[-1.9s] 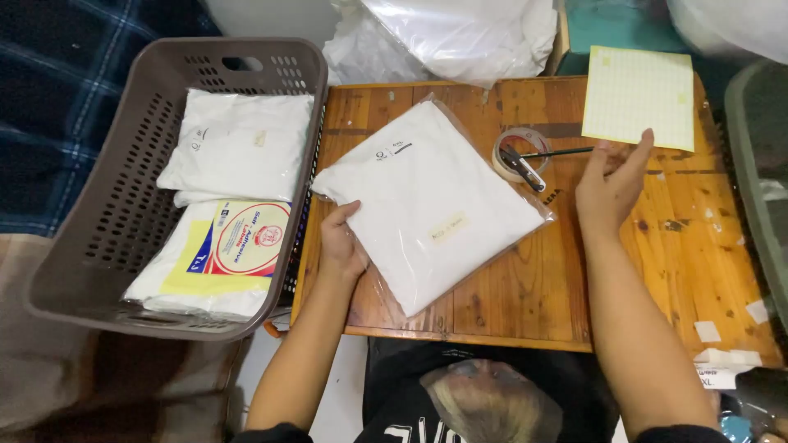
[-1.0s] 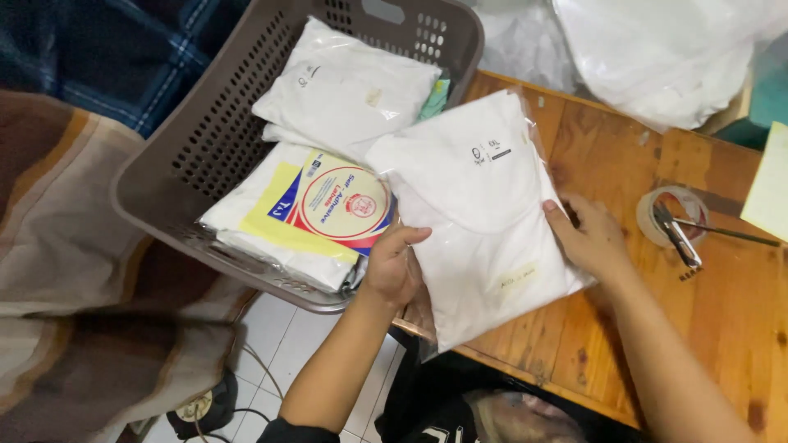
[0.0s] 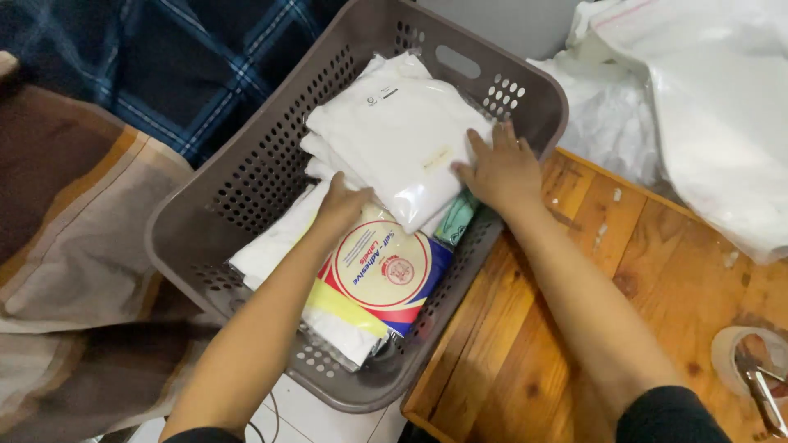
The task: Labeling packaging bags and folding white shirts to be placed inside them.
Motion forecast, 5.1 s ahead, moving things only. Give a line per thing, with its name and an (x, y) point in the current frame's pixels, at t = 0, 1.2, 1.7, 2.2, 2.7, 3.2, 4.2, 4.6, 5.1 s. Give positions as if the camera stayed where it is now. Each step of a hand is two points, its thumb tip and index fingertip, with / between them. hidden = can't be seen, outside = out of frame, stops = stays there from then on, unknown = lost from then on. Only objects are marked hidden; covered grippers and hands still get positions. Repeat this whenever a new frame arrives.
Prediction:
pack of self-adhesive labels: (379, 271) (379, 271) (377, 269) (320, 158) (35, 129) (57, 136) (141, 203) hidden hidden
left hand: (370, 192)/(339, 172) (359, 220)/(338, 185) (354, 224)/(341, 208) (272, 154)/(263, 133) (43, 183)/(3, 180) (70, 181)/(12, 189) (312, 380)/(313, 361) (575, 421)/(572, 353) (565, 407)/(564, 336)
right hand: (456, 163)/(470, 135) (470, 181)/(485, 173) (470, 170)/(476, 161) (468, 164)/(474, 158) (465, 154)/(474, 157) (465, 155)/(475, 155) (637, 433)/(641, 420) outside outside

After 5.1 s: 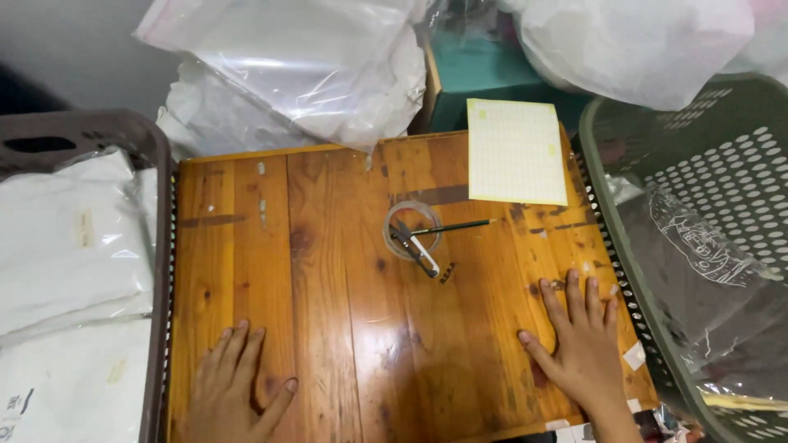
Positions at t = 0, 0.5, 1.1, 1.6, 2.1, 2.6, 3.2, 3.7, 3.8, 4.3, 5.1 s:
white 6XL shirt: (622, 191) (622, 191) (622, 191) (622, 191) (625, 201) (650, 192) (723, 183) (604, 363) (598, 379) (445, 436) outside
clear plastic bag: (622, 191) (622, 191) (622, 191) (622, 191) (625, 201) (650, 192) (723, 183) (597, 365) (591, 382) (440, 438) outside
bagged black printed shirt: (708, 265) (708, 265) (708, 265) (770, 275) (735, 299) stops
left hand: (291, 384)/(258, 330) (299, 379)/(257, 331) (551, 327)/(549, 312) (557, 328)/(558, 304) (554, 323)/(556, 303) (552, 314)/(551, 304) (554, 327)/(553, 311) (507, 311)/(505, 298) (500, 318)/(495, 304) (358, 373)/(355, 345) outside
right hand: (521, 332)/(543, 277) (530, 339)/(548, 281) (599, 210)/(587, 203) (657, 262)/(692, 285) (639, 221)/(652, 217) (698, 176)/(695, 196) outside outside/(490, 419) outside/(511, 425) outside/(558, 421) outside

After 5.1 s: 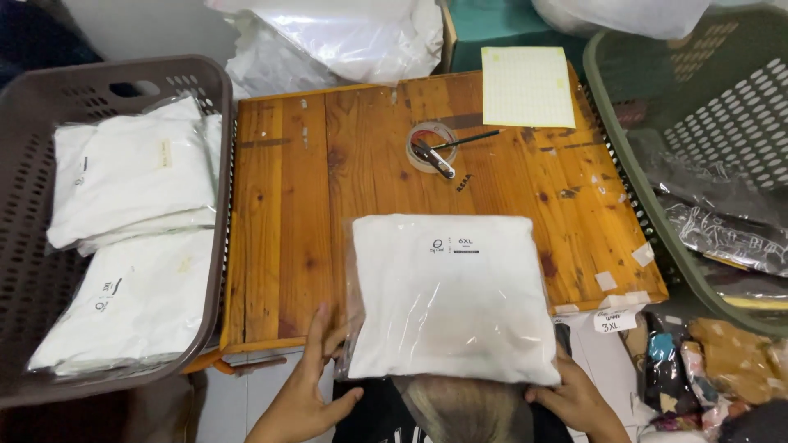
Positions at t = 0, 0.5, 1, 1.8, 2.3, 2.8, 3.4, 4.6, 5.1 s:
white 6XL shirt: (449, 295) (456, 289) (453, 277) (477, 282) (319, 317) (309, 277) (311, 279) (365, 283) (395, 259)
clear plastic bag: (447, 298) (455, 294) (454, 327) (488, 322) (360, 330) (343, 291) (342, 291) (387, 283) (152, 328)
left hand: (361, 388)/(320, 302) (364, 340)/(352, 313) (372, 372)/(373, 366) (389, 249)/(387, 254) (209, 324)/(219, 316) (218, 297)/(221, 286) (217, 295)/(215, 288) (282, 283)/(274, 272) outside
right hand: (528, 385)/(520, 356) (529, 337)/(538, 306) (594, 359)/(582, 352) (606, 341)/(605, 321) (488, 274)/(482, 242) (468, 312)/(471, 326) (419, 283)/(420, 269) (436, 276)/(437, 262) (446, 236)/(446, 226)

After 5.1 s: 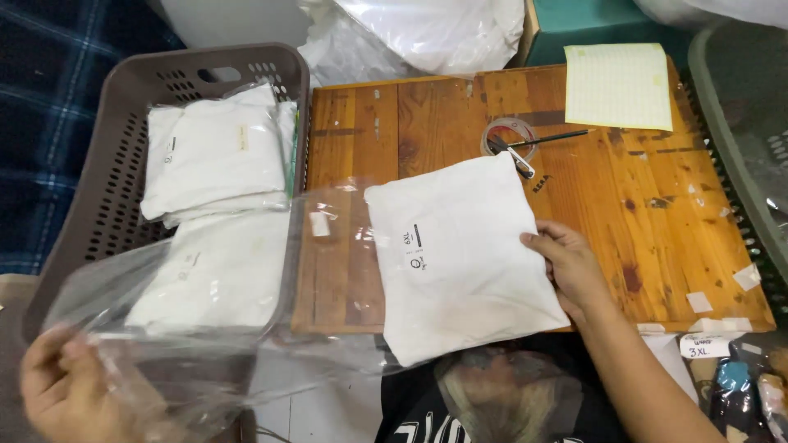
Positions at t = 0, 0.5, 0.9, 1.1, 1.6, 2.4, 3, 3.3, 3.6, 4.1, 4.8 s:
white 6XL shirt: (462, 258) (420, 246) stops
clear plastic bag: (228, 302) (136, 347) (516, 348) (609, 380) (657, 360) (647, 362) hidden hidden hidden hidden hidden
left hand: (79, 343)/(67, 336) outside (488, 309)/(489, 312) (523, 339)/(521, 334) (430, 305)/(415, 251) (433, 301)/(418, 252) (436, 292)/(425, 244) (434, 291)/(425, 243) (432, 286)/(423, 239) (430, 291)/(418, 244) (427, 283)/(416, 239)
right hand: (519, 239)/(518, 229) (459, 293)/(515, 219) (552, 407)/(590, 315) (653, 401)/(652, 367) (647, 357)/(643, 352) (630, 367)/(632, 358) (599, 314)/(598, 321) (594, 332)/(598, 336) (598, 372)/(608, 373) (601, 341)/(583, 303) (478, 166)/(490, 114)

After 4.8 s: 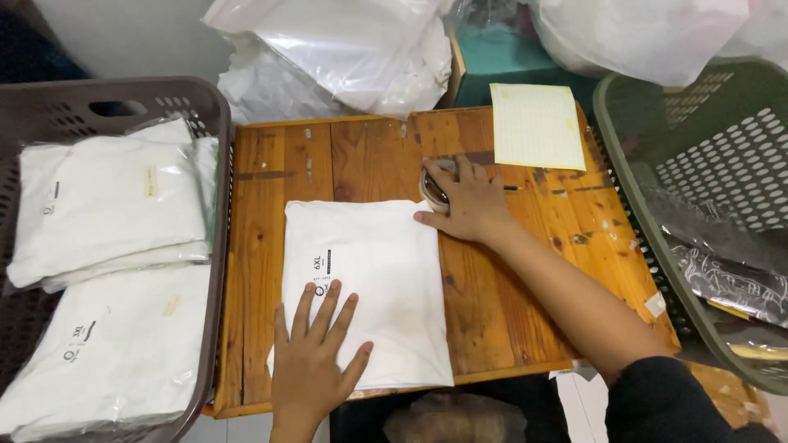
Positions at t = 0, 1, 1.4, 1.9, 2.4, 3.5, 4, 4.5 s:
white 6XL shirt: (363, 293) (371, 280) (366, 288) (395, 302) (464, 280) (432, 279) (431, 279) (387, 284)
tape roll with snips and pencil: (441, 185) (560, 130) (570, 137) stops
left hand: (370, 341)/(356, 295) (354, 322)/(336, 260) (312, 316)/(283, 319) (512, 405)/(504, 368) (411, 346)/(382, 290) (96, 355)/(84, 336) (288, 311)/(270, 284) outside
right hand: (415, 211)/(424, 157) (535, 151)/(559, 99) (411, 275)/(394, 231) (526, 279)/(526, 240) (603, 316)/(661, 300) (456, 318)/(462, 268) stops

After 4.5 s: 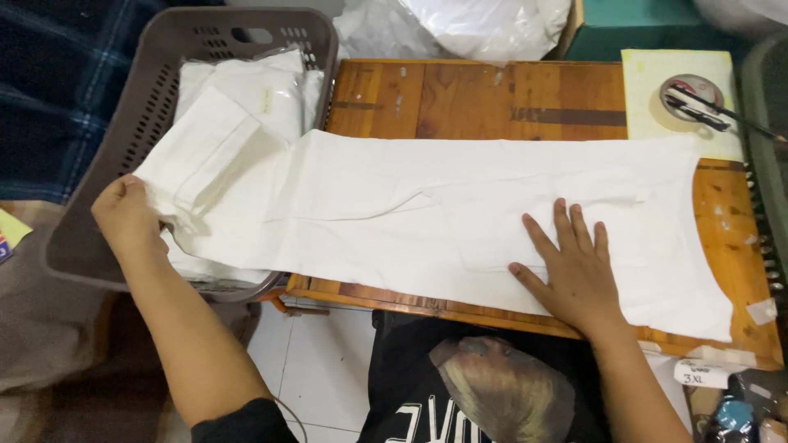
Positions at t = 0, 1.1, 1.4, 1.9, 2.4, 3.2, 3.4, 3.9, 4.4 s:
white 6XL shirt: (449, 221) (459, 228) (482, 227) (467, 183) (453, 260) (470, 261) (477, 260) (487, 231) (469, 235)
left hand: (133, 186)/(143, 174) (187, 209)/(179, 196) (372, 224)/(356, 193) (337, 174)/(339, 177) (321, 374)/(342, 346) (541, 237)/(534, 203) (543, 195)/(527, 194) (462, 42)/(452, 28) (505, 153)/(519, 109)
right hand: (514, 267)/(527, 217) (546, 241)/(540, 218) (587, 74)/(595, 76) (632, 166)/(621, 156) outside (558, 346)/(568, 297) (564, 340)/(571, 297) (588, 364)/(565, 337) (614, 284)/(621, 236)

